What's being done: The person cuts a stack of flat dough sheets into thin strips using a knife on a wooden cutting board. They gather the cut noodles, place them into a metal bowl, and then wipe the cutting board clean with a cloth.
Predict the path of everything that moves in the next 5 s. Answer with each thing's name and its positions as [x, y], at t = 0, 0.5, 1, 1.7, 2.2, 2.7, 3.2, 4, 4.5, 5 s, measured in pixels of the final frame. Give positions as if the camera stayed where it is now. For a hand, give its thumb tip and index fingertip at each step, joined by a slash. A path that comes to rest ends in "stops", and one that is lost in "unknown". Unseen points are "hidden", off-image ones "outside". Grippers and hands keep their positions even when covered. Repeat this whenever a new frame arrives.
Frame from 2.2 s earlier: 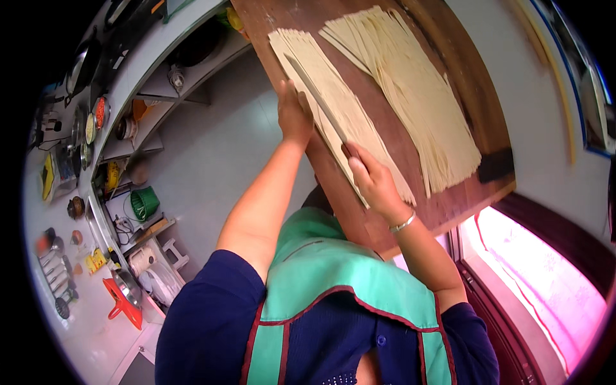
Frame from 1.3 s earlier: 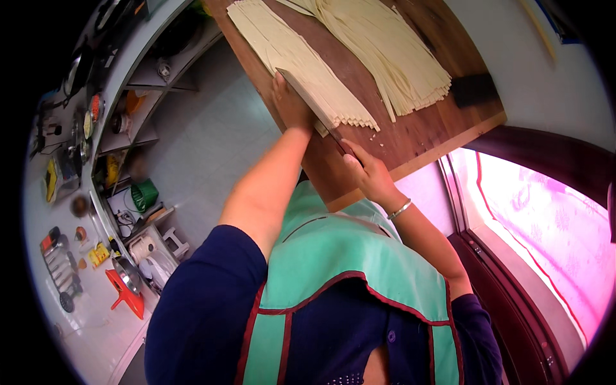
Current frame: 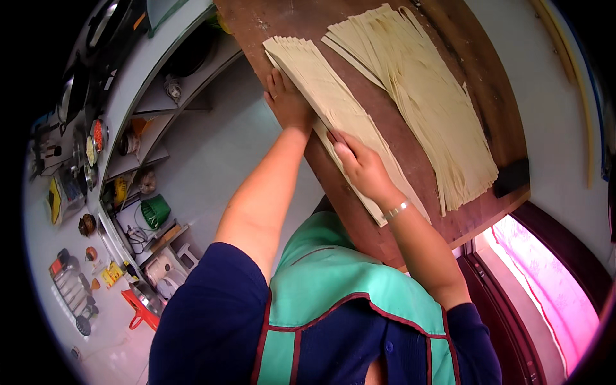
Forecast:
cleaver with wooden handle: [307, 98] [278, 49] [361, 197] [373, 209] [341, 154] [322, 120] [299, 89] [369, 191] [380, 218] [361, 182]
left hand: [306, 89]/[285, 69] [291, 68]/[274, 50] [345, 155]/[336, 140] [359, 168]/[337, 150] [338, 139]/[318, 120] [317, 112]/[299, 90] [283, 66]/[268, 52] [340, 152]/[330, 137] [347, 164]/[338, 151] [331, 141]/[318, 124]
right hand: [338, 148]/[337, 137] [304, 82]/[302, 84] [387, 249]/[385, 228] [398, 250]/[394, 231] [374, 205]/[368, 189] [348, 168]/[345, 154] [328, 135]/[325, 126] [393, 243]/[388, 226] [402, 257]/[394, 242] [388, 230]/[381, 215]

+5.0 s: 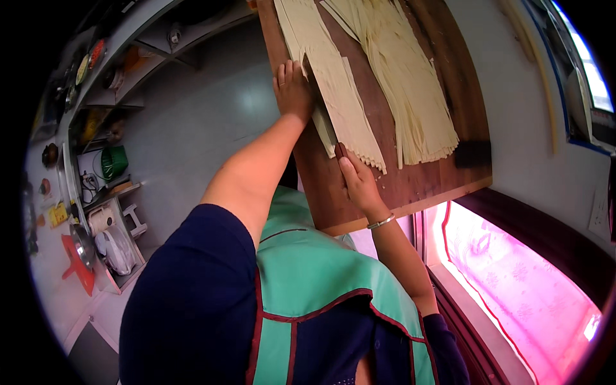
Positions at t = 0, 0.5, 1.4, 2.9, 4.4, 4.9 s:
cleaver with wooden handle: [323, 106] [305, 56] [283, 3] outside outside outside
left hand: [305, 79]/[298, 62] [294, 57]/[289, 41] [286, 20]/[281, 8] [276, 26]/[279, 30] [289, 57]/[299, 49] [291, 47]/[300, 41]
right hand: [342, 159]/[336, 149] [325, 107]/[320, 102] [300, 39]/[298, 42] [296, 46]/[308, 38] [375, 150]/[383, 147] [369, 97]/[379, 92]

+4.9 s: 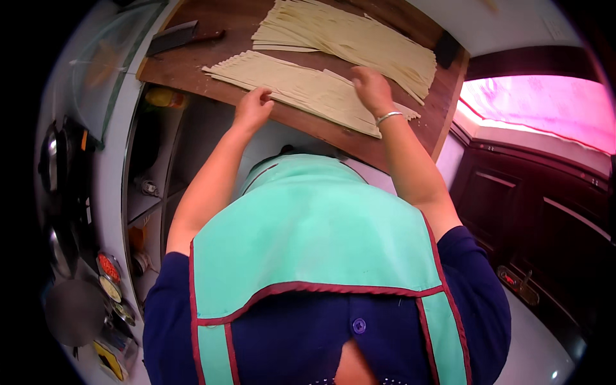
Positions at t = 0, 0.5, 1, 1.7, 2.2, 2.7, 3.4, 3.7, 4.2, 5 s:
narrower bunch of cut noodles: [306, 90] [306, 90] [306, 90] [306, 90] [306, 98] [307, 94] [294, 86] [295, 86] [293, 88] [354, 74]
left hand: [271, 102]/[270, 92] [326, 141]/[328, 141] [342, 146]/[343, 147] [346, 141]/[347, 145] [345, 142]/[345, 143] [343, 140]/[344, 142] [352, 121]/[360, 126] [348, 132]/[353, 136] [366, 157]/[348, 154] [307, 109]/[308, 102]
right hand: [361, 81]/[361, 71] [380, 124]/[376, 116] [367, 144]/[373, 135] [408, 120]/[410, 112] [390, 121]/[388, 108] [397, 117]/[395, 113] [356, 122]/[360, 126] [359, 125]/[361, 129] [339, 140]/[338, 147] [372, 74]/[372, 62]

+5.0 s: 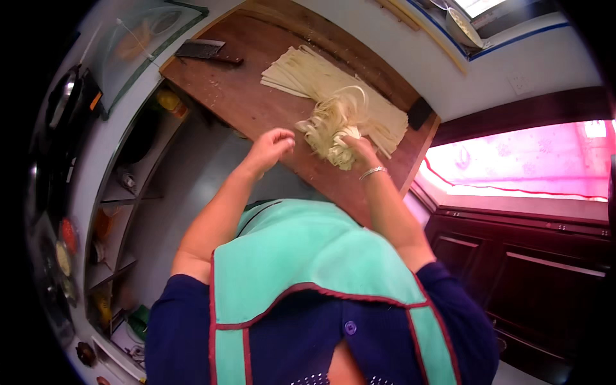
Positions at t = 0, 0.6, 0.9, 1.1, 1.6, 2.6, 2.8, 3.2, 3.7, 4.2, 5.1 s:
narrower bunch of cut noodles: [333, 125] [350, 90] [330, 121] [350, 98] [349, 136] [329, 138] [332, 142] [328, 145] [330, 114] [311, 92] [99, 241]
left hand: [288, 140]/[290, 136] [298, 136]/[300, 134] [300, 151]/[305, 153] [320, 173]/[324, 173] [383, 121]/[397, 100] [354, 159]/[348, 163] [350, 159]/[351, 157] [359, 133]/[358, 132] [382, 119]/[387, 107] [373, 93]/[374, 81] [70, 289]/[66, 268]
right hand: [346, 122]/[349, 113] [360, 105]/[355, 98] [362, 120]/[352, 113] [352, 139]/[351, 125] [391, 159]/[382, 138] [393, 160]/[409, 147] [391, 184]/[398, 175] [406, 171]/[404, 163] [365, 147]/[369, 115] [325, 143]/[319, 107] [77, 285]/[51, 263]

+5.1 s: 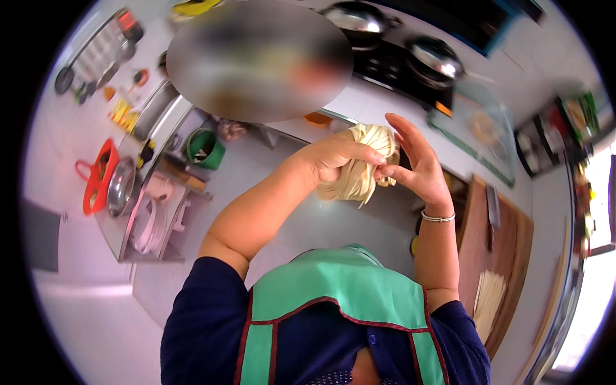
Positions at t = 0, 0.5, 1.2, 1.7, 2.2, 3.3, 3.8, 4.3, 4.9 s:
narrower bunch of cut noodles: [364, 162] [184, 141] [84, 163] [91, 153] [171, 187] [467, 336] [444, 330] stops
wider bunch of cut noodles: [488, 303] [488, 303] [488, 303] [488, 303] [488, 303] [488, 303] [488, 303] [460, 315] [476, 313]
left hand: [379, 159]/[393, 151] [170, 140]/[183, 130] [74, 167]/[78, 157] [83, 151]/[88, 146] [134, 187]/[151, 189] [464, 318]/[465, 324] [435, 351]/[447, 349] [448, 357]/[441, 354] [496, 344]/[487, 337]
right hand: [380, 172]/[393, 118] [182, 137]/[147, 120] [81, 142]/[80, 159] [91, 149]/[91, 133] [150, 169]/[162, 166] [458, 349]/[455, 341] [421, 372]/[424, 365] [465, 351]/[470, 351] [490, 346]/[483, 345]

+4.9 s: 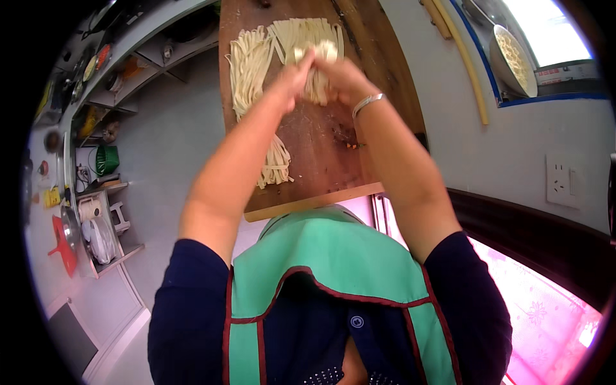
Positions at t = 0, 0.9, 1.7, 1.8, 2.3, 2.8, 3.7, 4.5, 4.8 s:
wider bunch of cut noodles: [313, 63] [293, 87] [294, 112] [290, 115] [294, 121] [278, 128] [76, 261] [61, 267] [53, 251]
left hand: [312, 48]/[314, 61] [288, 63]/[286, 71] [293, 131]/[299, 138] [299, 149]/[304, 157] [274, 135]/[315, 150] [224, 84]/[245, 71] [53, 279]/[55, 274] unknown
right hand: [312, 59]/[314, 71] [289, 74]/[292, 71] [296, 129]/[295, 128] [294, 142]/[290, 146] [304, 156]/[300, 155] [310, 167]/[275, 162] [76, 245]/[80, 243] [53, 245]/[61, 255] [49, 236]/[54, 246]

